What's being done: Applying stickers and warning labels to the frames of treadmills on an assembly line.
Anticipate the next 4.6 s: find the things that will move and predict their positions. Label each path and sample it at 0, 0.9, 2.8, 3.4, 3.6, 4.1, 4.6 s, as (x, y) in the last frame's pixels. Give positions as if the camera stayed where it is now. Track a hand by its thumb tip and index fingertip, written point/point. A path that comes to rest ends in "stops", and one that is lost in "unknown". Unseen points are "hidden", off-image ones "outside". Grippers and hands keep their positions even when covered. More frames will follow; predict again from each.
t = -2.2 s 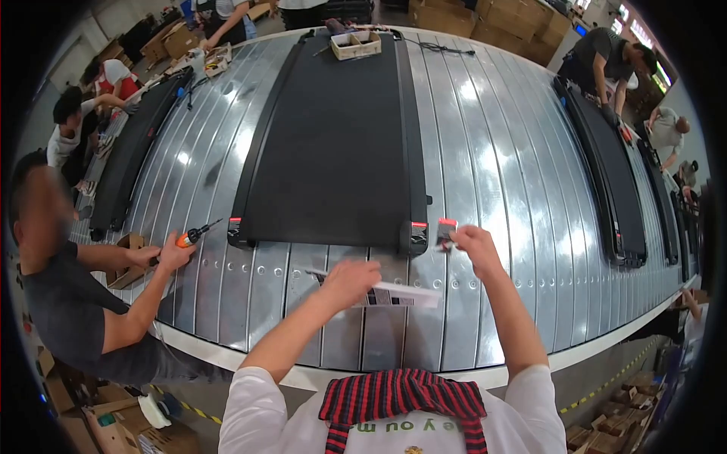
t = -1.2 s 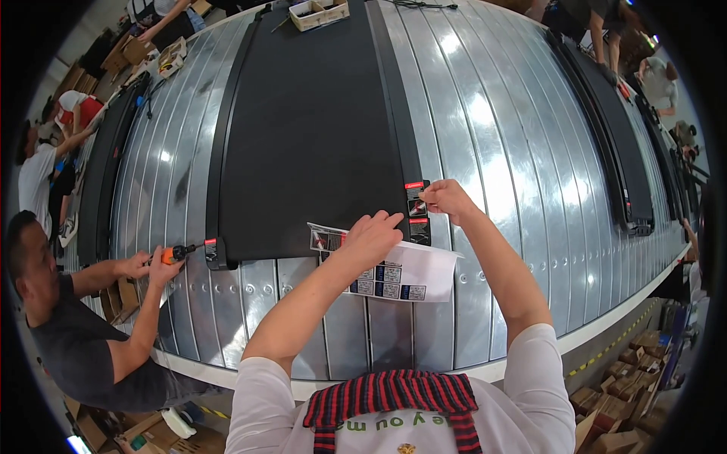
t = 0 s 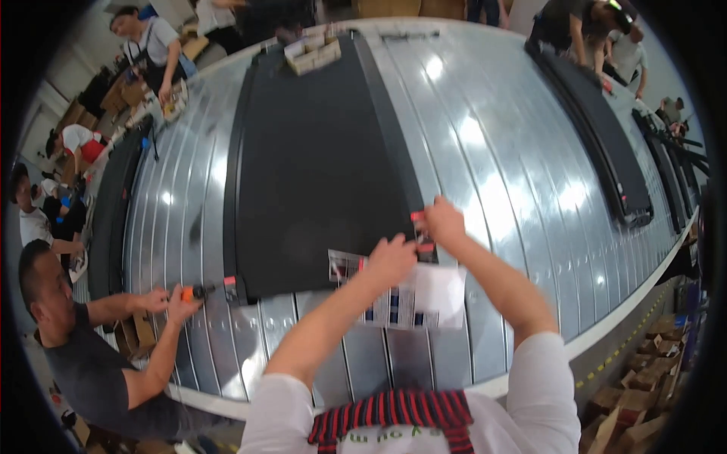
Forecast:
white sticker backing sheets: (400, 293) (385, 366) (361, 436) (296, 441) (308, 440) (303, 444) (299, 445)
red and black warning label: (420, 225) (430, 247) (408, 255) stops
left hand: (403, 266)/(404, 264) (365, 370)/(369, 366) (330, 440)/(333, 431) (281, 439)/(276, 433) (286, 438)/(282, 433) (284, 448)/(279, 443) (279, 450)/(271, 444)
right hand: (423, 230)/(431, 218) (427, 241)/(438, 241) (421, 358)/(429, 355) (321, 388)/(331, 386) (334, 374)/(345, 379) (328, 382)/(339, 386) (316, 380)/(329, 384)

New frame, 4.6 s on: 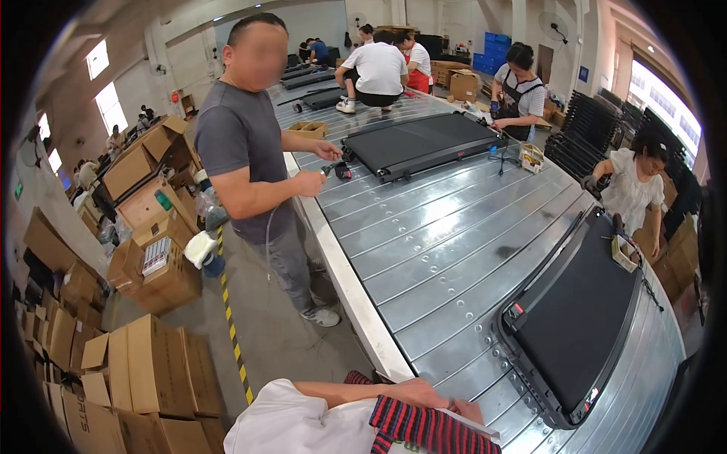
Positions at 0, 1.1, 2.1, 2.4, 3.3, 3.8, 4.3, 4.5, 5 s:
white sticker backing sheets: (468, 423) (464, 414) (454, 396) (451, 397) (444, 385) (440, 383) (438, 375) (436, 376) (435, 250)
left hand: (431, 412)/(434, 403) (439, 393)/(442, 388) (429, 375)/(432, 372) (423, 372)/(426, 369) (417, 359)/(419, 356) (414, 352)/(417, 352) (410, 348)/(415, 346) (408, 353)/(414, 351) (412, 250)/(417, 253)
right hand: (455, 401)/(451, 412) (467, 399)/(456, 414) (448, 379)/(436, 393) (456, 397)/(446, 409) (436, 368)/(428, 381) (437, 368)/(426, 379) (440, 371)/(429, 384) (440, 375)/(430, 386) (478, 296)/(463, 295)

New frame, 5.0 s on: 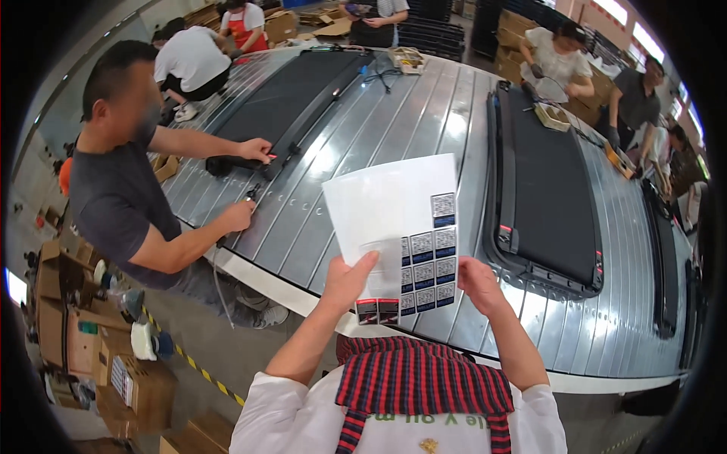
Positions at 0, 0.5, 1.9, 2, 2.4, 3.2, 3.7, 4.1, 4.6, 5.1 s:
white sticker backing sheets: (396, 235) (392, 241) (370, 201) (367, 200) (360, 194) (378, 217) (424, 263) (474, 239) (513, 277) (496, 270)
red and black warning label: (389, 310) (395, 312) hidden hidden hidden hidden hidden (491, 315) (461, 324) (456, 322)
left hand: (377, 256)/(379, 251) (368, 251)/(371, 244) (384, 248)/(386, 250) (382, 250)/(384, 252) (374, 242)/(376, 244) (383, 262)/(384, 257) (429, 304)/(423, 293) (468, 289)/(462, 277) (480, 298)/(481, 290) (470, 294)/(468, 286)
right hand: (472, 257)/(452, 263) (451, 264)/(448, 261) (384, 263)/(386, 260) (383, 264)/(386, 264) (379, 258)/(380, 259) (387, 277)/(386, 281) (436, 319)/(435, 323) (511, 321)/(505, 323) (484, 324)/(476, 327) (472, 316)/(467, 319)

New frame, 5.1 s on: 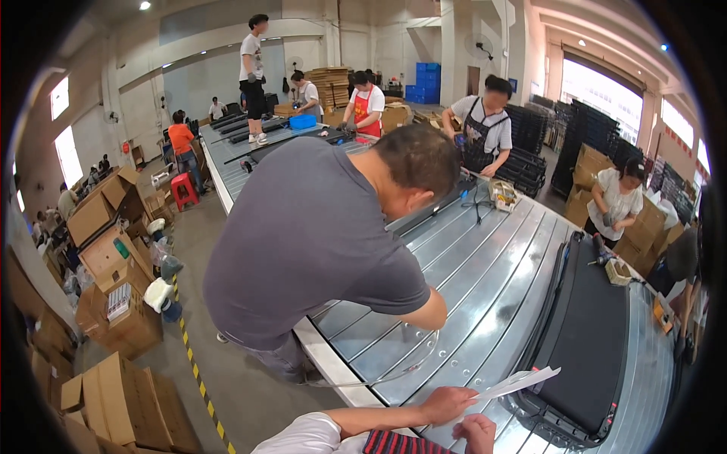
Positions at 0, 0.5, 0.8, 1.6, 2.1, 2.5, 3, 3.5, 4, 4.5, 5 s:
white sticker backing sheets: (505, 388) (499, 383) (491, 377) (488, 382) (482, 377) (480, 374) (470, 364) (447, 338) (409, 347) (425, 403) (500, 390)
red and black warning label: (451, 421) (452, 417) (452, 418) (441, 420) (435, 417) (433, 415) (421, 402) (399, 387) (409, 376) (513, 416) (556, 372)
left hand: (474, 402)/(476, 396) (468, 404)/(467, 397) (466, 400)/(465, 394) (462, 403)/(458, 398) (456, 399)/(456, 395) (455, 397)/(453, 392) (444, 383)/(445, 379) (417, 359)/(418, 354) (378, 349)/(388, 346) (427, 377)/(431, 379) (497, 373)/(500, 376)
right hand: (468, 421)/(462, 422) (456, 419)/(450, 420) (461, 418)/(457, 416) (449, 420)/(447, 418) (441, 418)/(439, 415) (439, 415)/(438, 415) (428, 405)/(430, 406) (411, 390)/(410, 394) (420, 385)/(423, 383) (522, 421)/(523, 422) (562, 372)/(561, 376)

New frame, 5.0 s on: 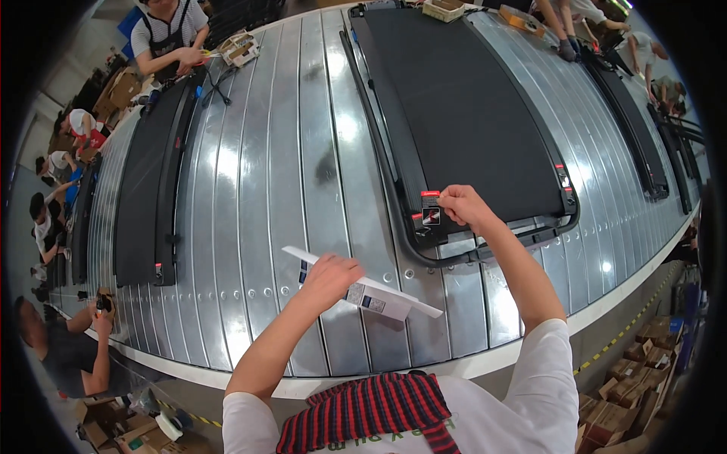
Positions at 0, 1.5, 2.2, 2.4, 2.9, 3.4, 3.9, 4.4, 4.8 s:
white sticker backing sheets: (369, 293) (307, 351) (303, 367) (309, 362) (420, 386) (384, 381) (385, 383) (328, 326) (380, 315)
red and black warning label: (431, 208) (289, 340) (280, 372) (286, 371) (395, 417) (364, 395) (333, 371) (304, 346) hidden
blue and white QR sticker: hidden hidden (322, 369) (336, 375) (435, 359) (396, 349) (410, 323) (463, 282) (344, 378)
left hand: (348, 279)/(355, 277) (289, 352)/(294, 333) (266, 358)/(278, 332) (278, 358)/(286, 330) (396, 413)/(407, 367) (383, 410)/(392, 366) (365, 417)/(386, 393) (307, 336)/(315, 308) (379, 319)/(380, 305)
right hand: (441, 201)/(443, 207) (296, 327)/(302, 289) (339, 359)/(341, 349) (348, 363)/(346, 350) (441, 338)/(436, 334) (423, 369)/(418, 352) (417, 362)/(411, 363) (469, 317)/(459, 317) (378, 362)/(373, 357)

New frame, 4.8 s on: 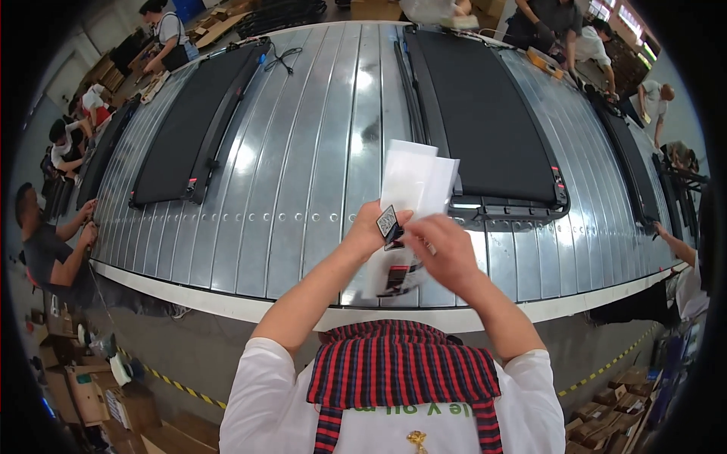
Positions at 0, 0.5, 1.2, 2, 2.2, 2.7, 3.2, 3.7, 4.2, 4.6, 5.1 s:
white sticker backing sheets: (411, 216) (443, 214) (415, 212) (419, 202) (417, 201) (414, 201) (381, 223) (222, 276) (158, 344) (144, 322) (125, 255)
red and black warning label: hidden hidden hidden hidden hidden hidden hidden (218, 308) (169, 355) (148, 329) (134, 267)
blue and white QR sticker: (389, 224) (483, 193) (443, 155) stops
left hand: (412, 214)/(411, 212) (439, 216)/(433, 213) (419, 204)/(419, 205) (422, 193)/(422, 191) (421, 191)/(422, 189) (426, 187)/(425, 187) (365, 214)/(363, 216) (200, 294)/(204, 283) (154, 346)/(159, 337) (130, 325)/(141, 317) (122, 258)/(134, 255)
right hand: (411, 237)/(409, 225) (483, 201)/(483, 203) (444, 163)/(446, 168) (443, 164)/(445, 169) (444, 165)/(446, 169) (442, 164)/(446, 166) (442, 180)/(442, 168) (278, 238)/(274, 240) (167, 343)/(164, 330) (152, 316)/(149, 305) (134, 271)/(134, 264)

